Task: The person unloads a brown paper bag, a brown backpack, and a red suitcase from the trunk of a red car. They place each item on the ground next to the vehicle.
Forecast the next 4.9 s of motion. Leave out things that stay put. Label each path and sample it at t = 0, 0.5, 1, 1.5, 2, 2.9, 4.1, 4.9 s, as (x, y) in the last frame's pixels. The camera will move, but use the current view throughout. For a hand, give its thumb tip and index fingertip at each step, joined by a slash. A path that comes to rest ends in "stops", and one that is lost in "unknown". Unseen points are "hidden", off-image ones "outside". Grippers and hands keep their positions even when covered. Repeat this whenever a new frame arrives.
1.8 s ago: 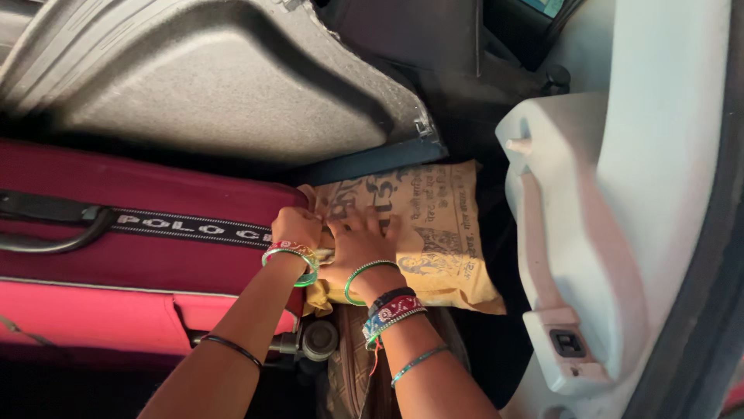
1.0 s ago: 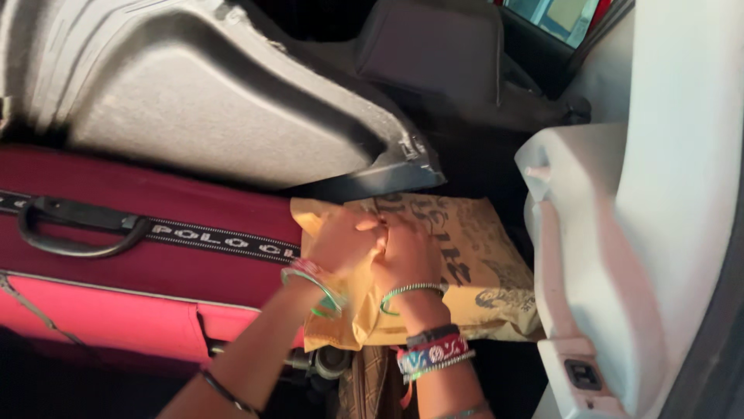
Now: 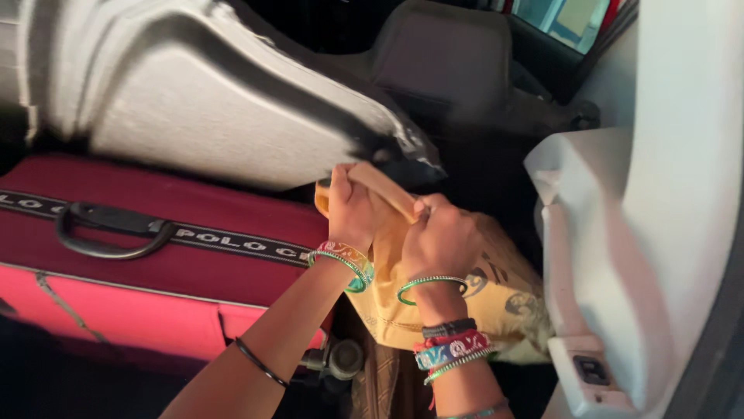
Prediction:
brown printed paper bag: (430, 277) (381, 272) (323, 266) (305, 246) (309, 251) (247, 259) (204, 271) outside
left hand: (357, 181)/(364, 169) (319, 125)/(331, 123) (155, 111)/(177, 134) (147, 102)/(133, 112) (231, 167)/(245, 182) (174, 178)/(198, 197) (76, 206)/(134, 236) outside
right hand: (421, 205)/(419, 204) (381, 178)/(383, 188) (375, 236)/(416, 210) (416, 223)/(411, 234) (386, 231)/(388, 226) (337, 199)/(380, 196) (296, 224)/(265, 229) (183, 264)/(133, 268)

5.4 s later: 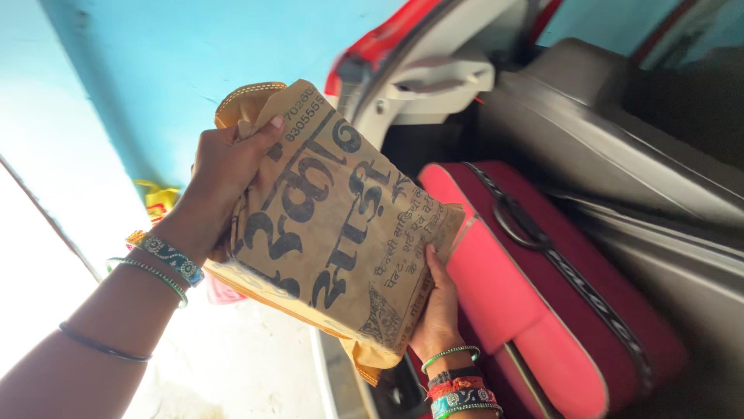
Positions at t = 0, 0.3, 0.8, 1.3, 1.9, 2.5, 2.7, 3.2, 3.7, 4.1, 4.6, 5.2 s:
brown printed paper bag: (335, 227) (192, 184) (125, 137) (185, 179) (194, 252) (200, 261) (201, 260) (193, 270) stops
left hand: (280, 123)/(281, 141) (189, 107)/(192, 123) (136, 118)/(134, 135) (171, 180)/(162, 190) (200, 248)/(197, 243) (204, 280)/(212, 272) (204, 273)/(211, 271) (186, 270)/(194, 269) (183, 264)/(186, 262) (164, 236)/(164, 228) (154, 208)/(153, 193) (157, 191)/(157, 173)
right hand: (432, 248)/(402, 240) (343, 224)/(323, 222) (251, 208)/(256, 212) (246, 262)/(233, 287) (242, 306)/(236, 323) (217, 288)/(232, 297) (203, 288)/(229, 273) (194, 285)/(208, 267) (187, 267)/(203, 250) (173, 237)/(191, 217) (173, 200)/(190, 176) (181, 181)/(199, 154)

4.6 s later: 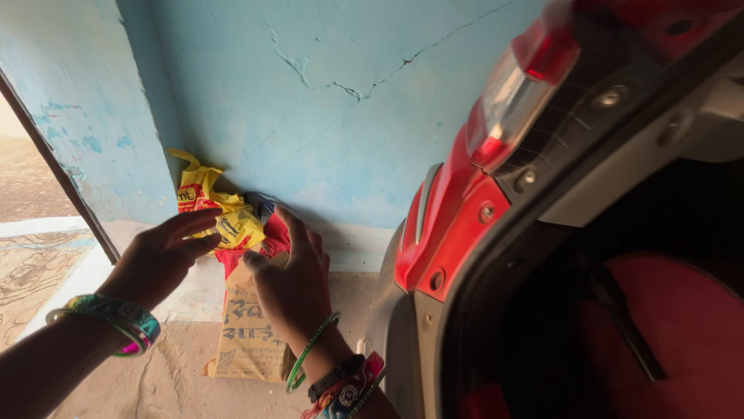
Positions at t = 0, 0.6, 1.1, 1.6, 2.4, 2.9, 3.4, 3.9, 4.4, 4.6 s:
left hand: (216, 240)/(219, 210) (225, 242)/(232, 200) (209, 250)/(217, 195) (246, 236)/(258, 174) outside outside outside outside outside outside
right hand: (249, 255)/(282, 206) (280, 274)/(324, 205) (295, 305)/(373, 205) (372, 400)/(490, 238) outside outside outside outside outside outside

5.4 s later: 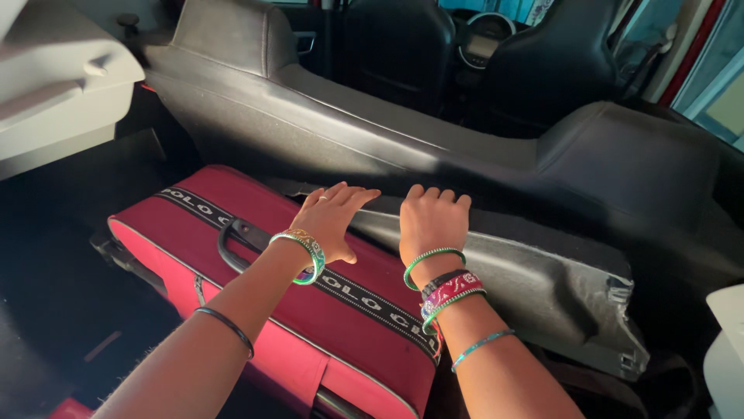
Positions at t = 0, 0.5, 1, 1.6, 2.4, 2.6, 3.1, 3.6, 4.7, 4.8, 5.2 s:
grey-black car parcel shelf: (474, 268) (466, 268) (450, 265) (439, 237) (410, 201) (400, 202) (381, 196) (369, 200) (328, 231) (329, 231) (334, 247)
left hand: (349, 264)/(377, 193) (356, 247)/(376, 197) (359, 229)/(366, 199) (366, 194)/(369, 177) (327, 131)/(338, 107) (310, 135)/(322, 107) (269, 154)/(268, 110) (244, 170)/(246, 128) (186, 222)/(211, 182) (183, 228)/(208, 187) (181, 233)/(206, 191)
right hand: (422, 225)/(424, 209) (416, 217)/(418, 211) (419, 223)/(421, 220) (448, 198)/(446, 198) (455, 166)/(480, 152) (446, 160)/(457, 153) (416, 147)/(413, 148) (397, 198)/(389, 184) (287, 337)/(330, 292) (283, 345)/(340, 292) (261, 357)/(354, 297)

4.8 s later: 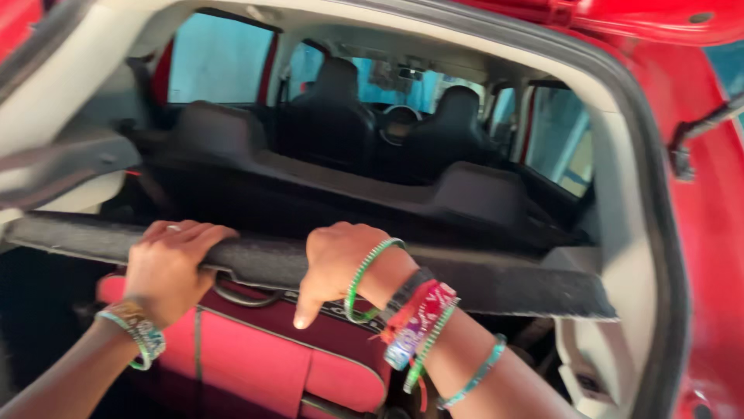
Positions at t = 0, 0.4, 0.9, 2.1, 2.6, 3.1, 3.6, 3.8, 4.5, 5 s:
grey-black car parcel shelf: (320, 258) (323, 269) (306, 270) (317, 238) (286, 247) (315, 220) (333, 188) (352, 147) (374, 171) (369, 184)
left hand: (207, 269)/(228, 235) (209, 271)/(230, 238) (282, 305)/(308, 260) (220, 279)/(232, 234) (152, 296)/(161, 251) (145, 268)/(160, 219) (154, 229)/(162, 183) (136, 199)/(141, 148) (223, 183)/(249, 144) (226, 215)/(252, 175)
right hand: (308, 325)/(338, 291) (293, 337)/(347, 295) (312, 344)/(339, 281) (437, 237)/(433, 214) (413, 253)/(417, 231) (500, 207)/(501, 179) (564, 186)/(560, 136) (649, 158)/(600, 74) (551, 242)/(548, 178) (537, 263)/(535, 206)

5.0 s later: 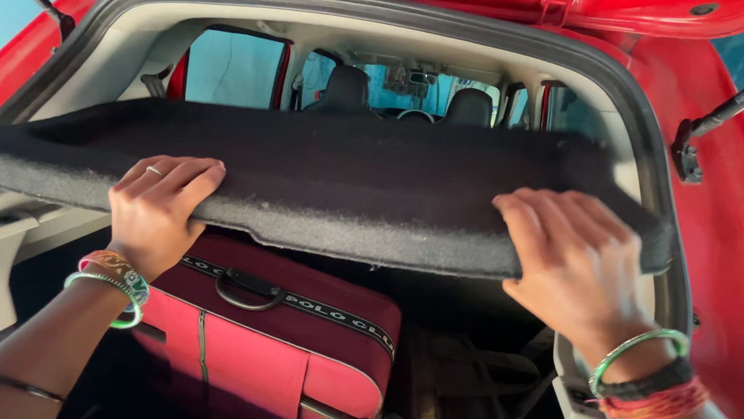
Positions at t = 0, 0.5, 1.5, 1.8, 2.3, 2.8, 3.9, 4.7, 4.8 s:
grey-black car parcel shelf: (337, 180) (341, 155) (338, 138) (347, 140) (336, 148) (327, 151) stops
left hand: (197, 213)/(220, 173) (259, 177)/(287, 151) (293, 169)/(309, 136) (307, 159)/(321, 125) (291, 170)/(310, 151) (288, 176)/(317, 144) (243, 266)/(260, 230) (278, 290)/(282, 251) (282, 295)/(284, 255)
right hand: (514, 264)/(506, 203) (485, 230)/(474, 197) (439, 197)/(444, 162) (413, 179)/(418, 144) (410, 199)/(401, 171) (374, 197)/(358, 155) (282, 275)/(291, 225) (298, 297)/(313, 244) (298, 302)/(314, 248)

